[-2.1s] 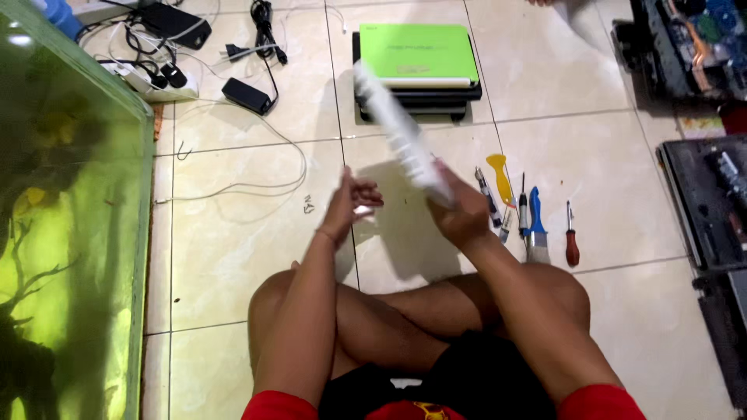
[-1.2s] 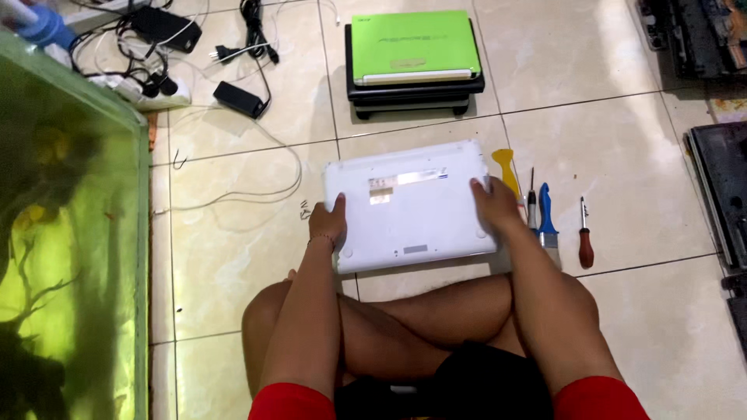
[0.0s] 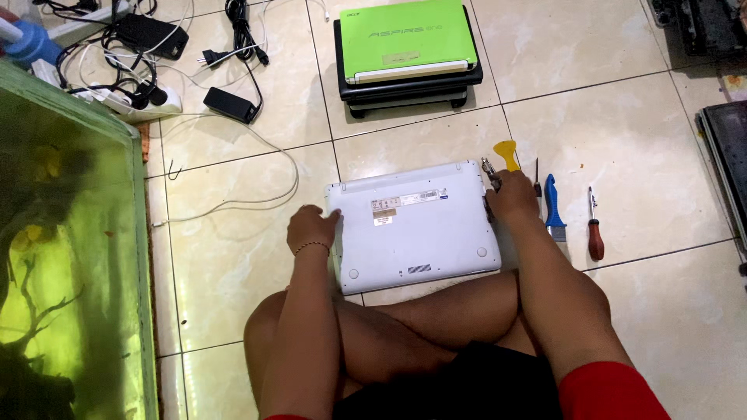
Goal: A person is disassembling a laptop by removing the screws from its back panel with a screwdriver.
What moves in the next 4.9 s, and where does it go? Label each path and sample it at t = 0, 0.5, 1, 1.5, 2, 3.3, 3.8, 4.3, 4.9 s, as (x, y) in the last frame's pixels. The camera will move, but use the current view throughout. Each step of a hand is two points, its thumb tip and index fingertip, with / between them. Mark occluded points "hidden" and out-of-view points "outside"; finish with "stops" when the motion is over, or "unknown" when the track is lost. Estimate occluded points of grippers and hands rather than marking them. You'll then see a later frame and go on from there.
black and silver precision screwdriver: (494, 181) (501, 184) (409, 197) (366, 207) (391, 196) (431, 173) (433, 173) (429, 178) (342, 171)
small screw: hidden hidden hidden hidden hidden (368, 175) (371, 176) (369, 183) (318, 186)
left hand: (336, 211)/(318, 216) (288, 200)/(275, 196) (284, 221)/(288, 216) (296, 213)/(299, 209) (296, 214)/(294, 211) (365, 179)/(366, 169) (365, 181)/(368, 174) (363, 190)/(366, 180) (323, 223)/(326, 217)
right hand: (492, 189)/(498, 176) (492, 172)/(499, 184) (418, 212)/(405, 183) (373, 212)/(372, 198) (399, 202)/(402, 191) (443, 170)/(456, 165) (444, 168)/(457, 164) (439, 174)/(453, 171) (345, 166)/(350, 159)

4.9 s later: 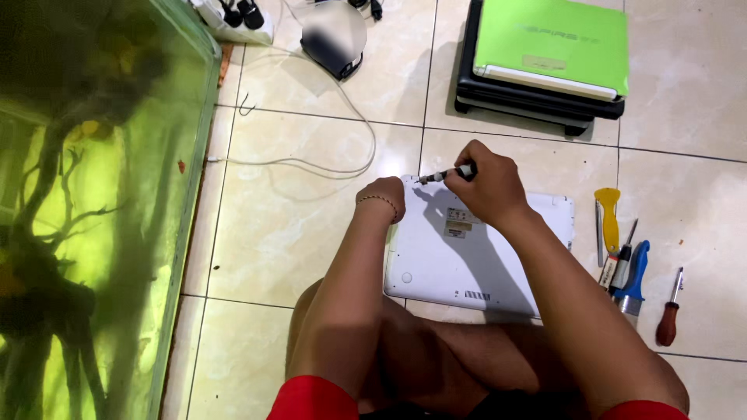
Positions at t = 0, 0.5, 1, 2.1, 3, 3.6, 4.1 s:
black and silver precision screwdriver: (447, 175) (431, 170) (431, 172) (404, 188) hidden hidden hidden
left hand: (392, 216)/(395, 209) (392, 215)/(395, 211) (396, 213)/(400, 199) (374, 195)/(373, 194) (389, 153)/(392, 163) (393, 142)/(394, 143) (389, 135)/(392, 138)
right hand: (453, 172)/(462, 165) (435, 168)/(441, 162) (434, 171)/(439, 165) (407, 175)/(416, 154) (403, 171)/(416, 150) (416, 163)/(426, 161) (410, 168)/(425, 156)

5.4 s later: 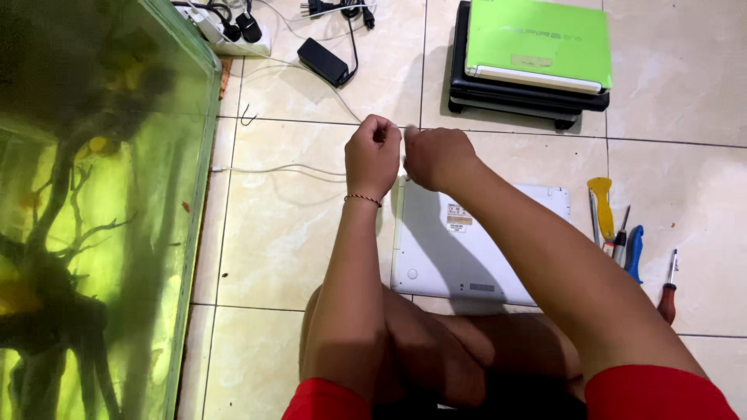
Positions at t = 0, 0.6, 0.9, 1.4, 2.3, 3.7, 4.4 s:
left hand: (393, 131)/(396, 138) (394, 129)/(401, 134) (409, 130)/(410, 132) (415, 131)/(414, 132) (416, 132)/(415, 130) (406, 125)/(409, 125) (403, 126)/(406, 126)
right hand: (415, 165)/(424, 151) (416, 164)/(425, 162) (410, 161)/(419, 167) (416, 162)/(424, 170) (416, 160)/(423, 163) (418, 153)/(430, 158) (409, 165)/(422, 163)

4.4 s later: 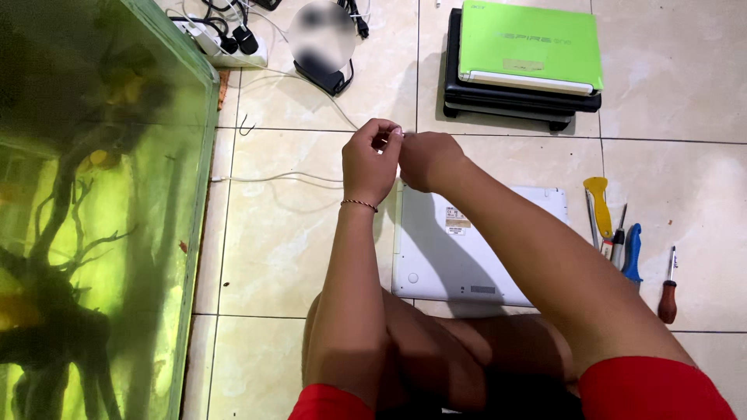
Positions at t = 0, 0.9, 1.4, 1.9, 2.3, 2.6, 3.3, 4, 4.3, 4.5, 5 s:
black and silver precision screwdriver: hidden (526, 162) (542, 175) (540, 178) (525, 175) (493, 184) (484, 188) (466, 190) (472, 182) (467, 188) (467, 189)
small screw: hidden hidden (476, 162) (473, 168) (467, 177) (460, 192) (457, 195) hidden hidden hidden hidden
left hand: (398, 131)/(401, 132) (435, 146)/(440, 144) (465, 165)/(472, 162) (463, 171)/(470, 168) (458, 175)/(463, 162) (444, 217)/(445, 195) (452, 229)/(450, 199) (464, 187)/(456, 139) (473, 198)/(448, 129) (473, 196)/(461, 133) (482, 200)/(469, 128)
right hand: (405, 169)/(418, 167) (537, 164)/(549, 163) (552, 177)/(564, 174) (545, 180)/(558, 175) (533, 178)/(541, 167) (497, 186)/(505, 179) (490, 187)/(496, 180) (468, 184)/(482, 177) (471, 187)/(480, 169) (478, 183)/(484, 180) (473, 186)/(482, 170)

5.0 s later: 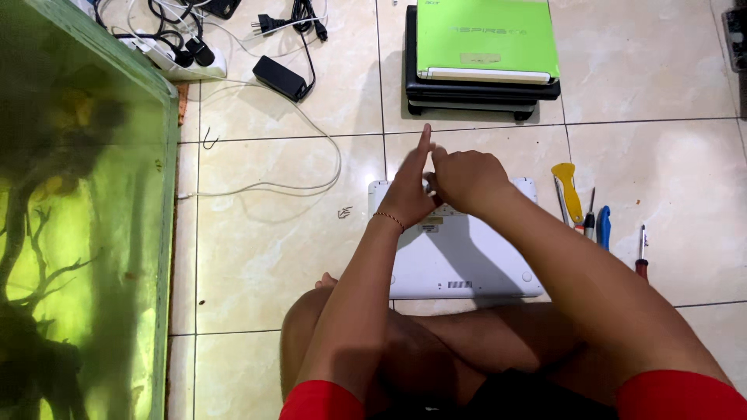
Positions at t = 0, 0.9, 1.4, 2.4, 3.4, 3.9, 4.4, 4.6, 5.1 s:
black and silver precision screwdriver: (432, 184) (430, 185) (431, 185) (528, 178) (513, 189) (525, 185) stops
small screw: hidden hidden hidden hidden (451, 177) (462, 174) (490, 190) stops
left hand: (446, 195)/(427, 124) (442, 194)/(430, 128) (370, 182)/(371, 160) (419, 181)/(420, 158) (443, 178)/(439, 171) (441, 182)/(435, 160) (460, 240)/(465, 209) stops
right hand: (437, 181)/(446, 165) (435, 182)/(445, 164) (436, 189)/(438, 172) (530, 185)/(547, 179) (516, 192)/(534, 190) (531, 191)/(550, 186) (522, 192)/(536, 186) stops

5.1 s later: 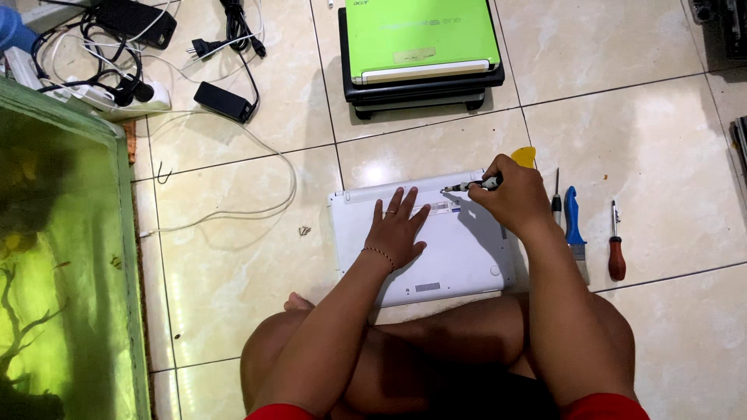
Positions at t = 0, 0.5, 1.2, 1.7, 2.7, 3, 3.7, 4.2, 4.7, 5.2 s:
black and silver precision screwdriver: (474, 186) (474, 185) (448, 194) stops
left hand: (423, 244)/(427, 209) (423, 244)/(427, 209) (405, 228)/(409, 204) (296, 231)/(302, 224) (401, 228)/(402, 205) (408, 228)/(405, 221) (402, 211)/(405, 200) (398, 204)/(402, 203) stops
right hand: (472, 187)/(489, 181) (474, 188)/(489, 180) (444, 176)/(468, 179) (452, 179)/(469, 163) (456, 178)/(472, 176) (453, 179)/(466, 172) (454, 173)/(471, 171) (452, 170)/(468, 169) (449, 174)/(465, 169) (444, 176)/(460, 171)

